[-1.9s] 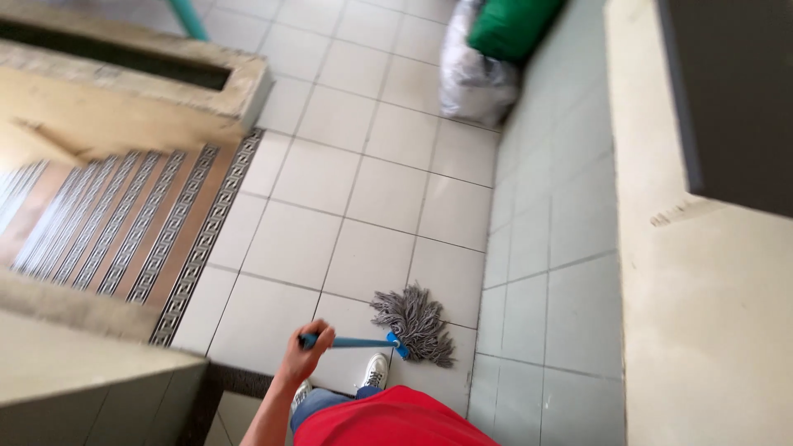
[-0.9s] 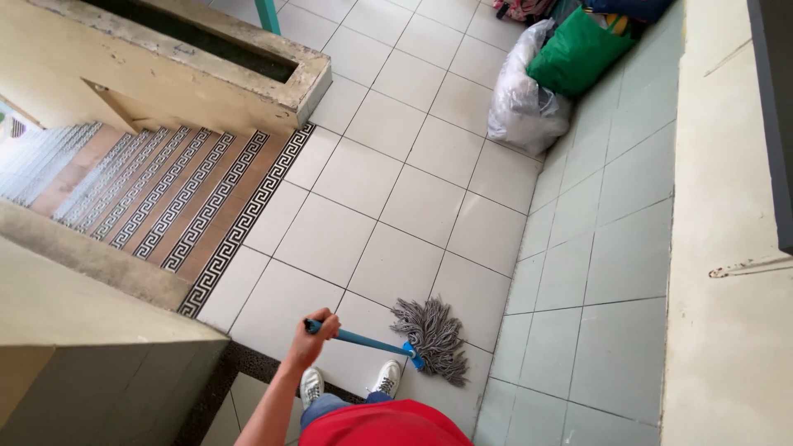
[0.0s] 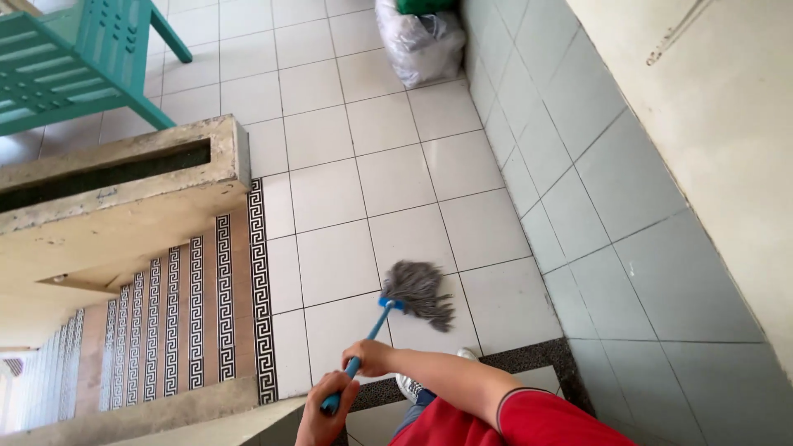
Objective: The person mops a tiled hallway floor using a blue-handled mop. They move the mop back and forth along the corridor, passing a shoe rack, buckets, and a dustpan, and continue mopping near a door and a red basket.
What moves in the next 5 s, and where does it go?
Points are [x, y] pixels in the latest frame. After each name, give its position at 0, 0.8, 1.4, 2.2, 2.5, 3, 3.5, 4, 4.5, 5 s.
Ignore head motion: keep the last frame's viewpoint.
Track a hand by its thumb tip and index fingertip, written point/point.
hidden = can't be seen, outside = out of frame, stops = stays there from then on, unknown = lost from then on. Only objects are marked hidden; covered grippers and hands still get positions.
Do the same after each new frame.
blue-handled string mop: [390, 305] [532, 330] [550, 350] outside outside outside outside outside outside outside
left hand: [357, 384]/[347, 399] [481, 398]/[480, 406] [512, 406]/[508, 414] outside outside outside outside outside outside outside
right hand: [352, 372]/[345, 371] [477, 381]/[477, 384] [491, 385]/[493, 386] outside outside outside outside outside outside outside

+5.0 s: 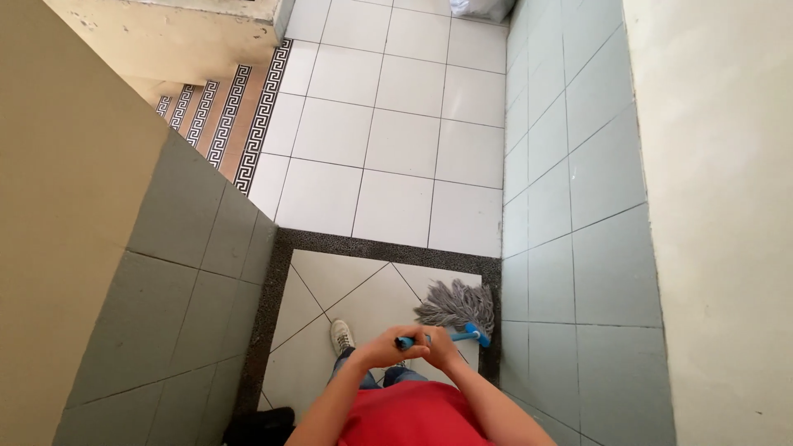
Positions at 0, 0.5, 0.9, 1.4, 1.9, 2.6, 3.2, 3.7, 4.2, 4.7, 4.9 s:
blue-handled string mop: [473, 333] [449, 354] [291, 335] [302, 357] [465, 397] [375, 404] [233, 440] outside outside outside outside
left hand: [428, 350]/[421, 351] [376, 379]/[364, 386] [264, 392]/[243, 409] [279, 400]/[269, 417] [420, 425]/[409, 436] outside outside outside outside outside outside
right hand: [413, 335]/[412, 344] [381, 359]/[388, 365] [268, 372]/[265, 369] [281, 386]/[287, 387] [401, 400]/[411, 408] [300, 434]/[301, 431] outside outside outside outside outside

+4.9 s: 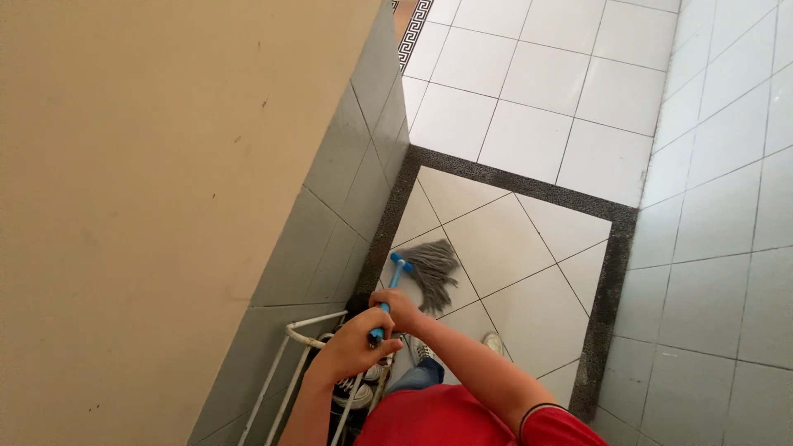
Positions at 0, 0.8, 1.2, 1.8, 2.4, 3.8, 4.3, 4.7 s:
blue-handled string mop: [401, 265] [528, 376] outside [450, 408] outside outside outside outside
left hand: [401, 339]/[385, 340] [502, 414]/[495, 421] outside outside outside outside outside outside
right hand: [377, 314]/[375, 313] [474, 384]/[470, 367] [541, 429]/[555, 439] [405, 433]/[400, 431] outside outside outside outside

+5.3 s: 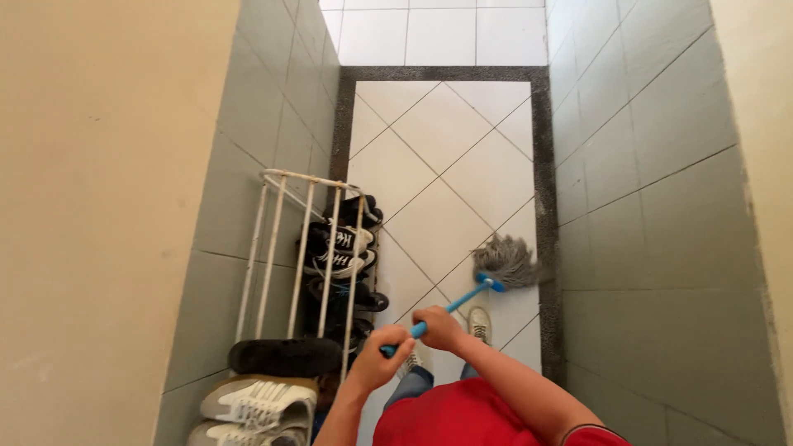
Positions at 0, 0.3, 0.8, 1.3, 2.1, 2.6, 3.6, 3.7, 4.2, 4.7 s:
blue-handled string mop: [487, 284] [399, 290] [469, 309] [583, 347] [429, 407] outside outside outside outside outside
left hand: [414, 339]/[400, 356] [375, 357]/[359, 373] [447, 403]/[430, 412] [562, 442]/[548, 445] outside outside outside outside outside outside
right hand: [423, 331]/[418, 328] [365, 341]/[367, 344] [418, 370]/[417, 369] [513, 395]/[512, 392] outside outside outside outside outside outside

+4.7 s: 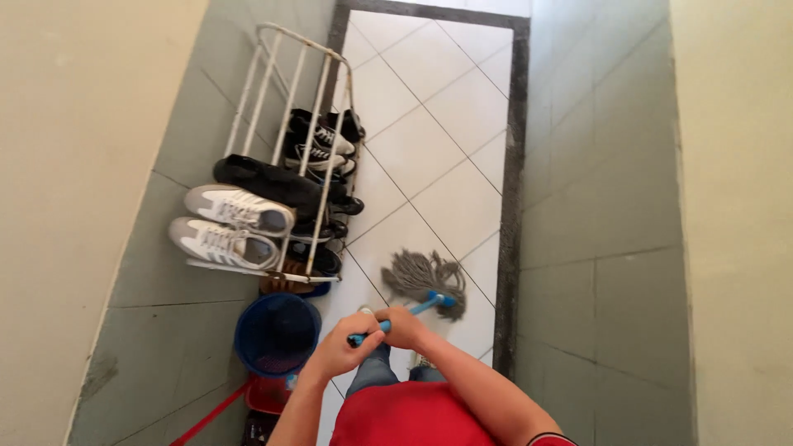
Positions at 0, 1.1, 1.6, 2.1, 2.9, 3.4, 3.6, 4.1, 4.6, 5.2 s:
blue-handled string mop: [439, 300] [370, 328] [307, 344] [470, 399] [419, 436] [261, 427] [275, 437] outside outside outside
left hand: [382, 331]/[372, 344] [277, 385]/[264, 405] [266, 414]/[252, 433] [422, 441]/outside outside outside outside outside outside outside
right hand: [382, 331]/[381, 333] [317, 367]/[313, 365] [295, 381]/[298, 382] [416, 407]/[420, 411] [352, 445]/[352, 443] outside outside outside outside outside

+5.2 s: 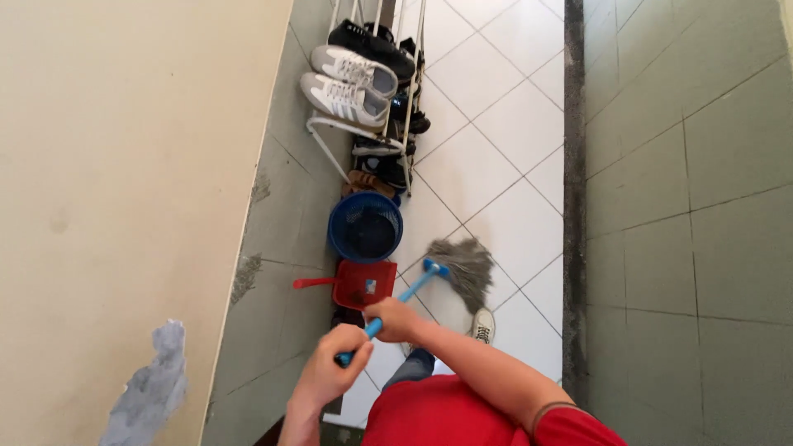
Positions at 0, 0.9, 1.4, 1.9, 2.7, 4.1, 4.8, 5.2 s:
blue-handled string mop: [435, 269] [534, 313] [628, 365] [480, 352] [500, 405] outside outside outside
left hand: [371, 343]/[363, 355] [495, 391]/[481, 398] [569, 417]/[550, 425] outside outside outside outside outside
right hand: [373, 330]/[375, 328] [460, 363]/[458, 361] [540, 390]/[539, 390] [410, 406]/[403, 401] [431, 436]/[433, 433] outside outside outside

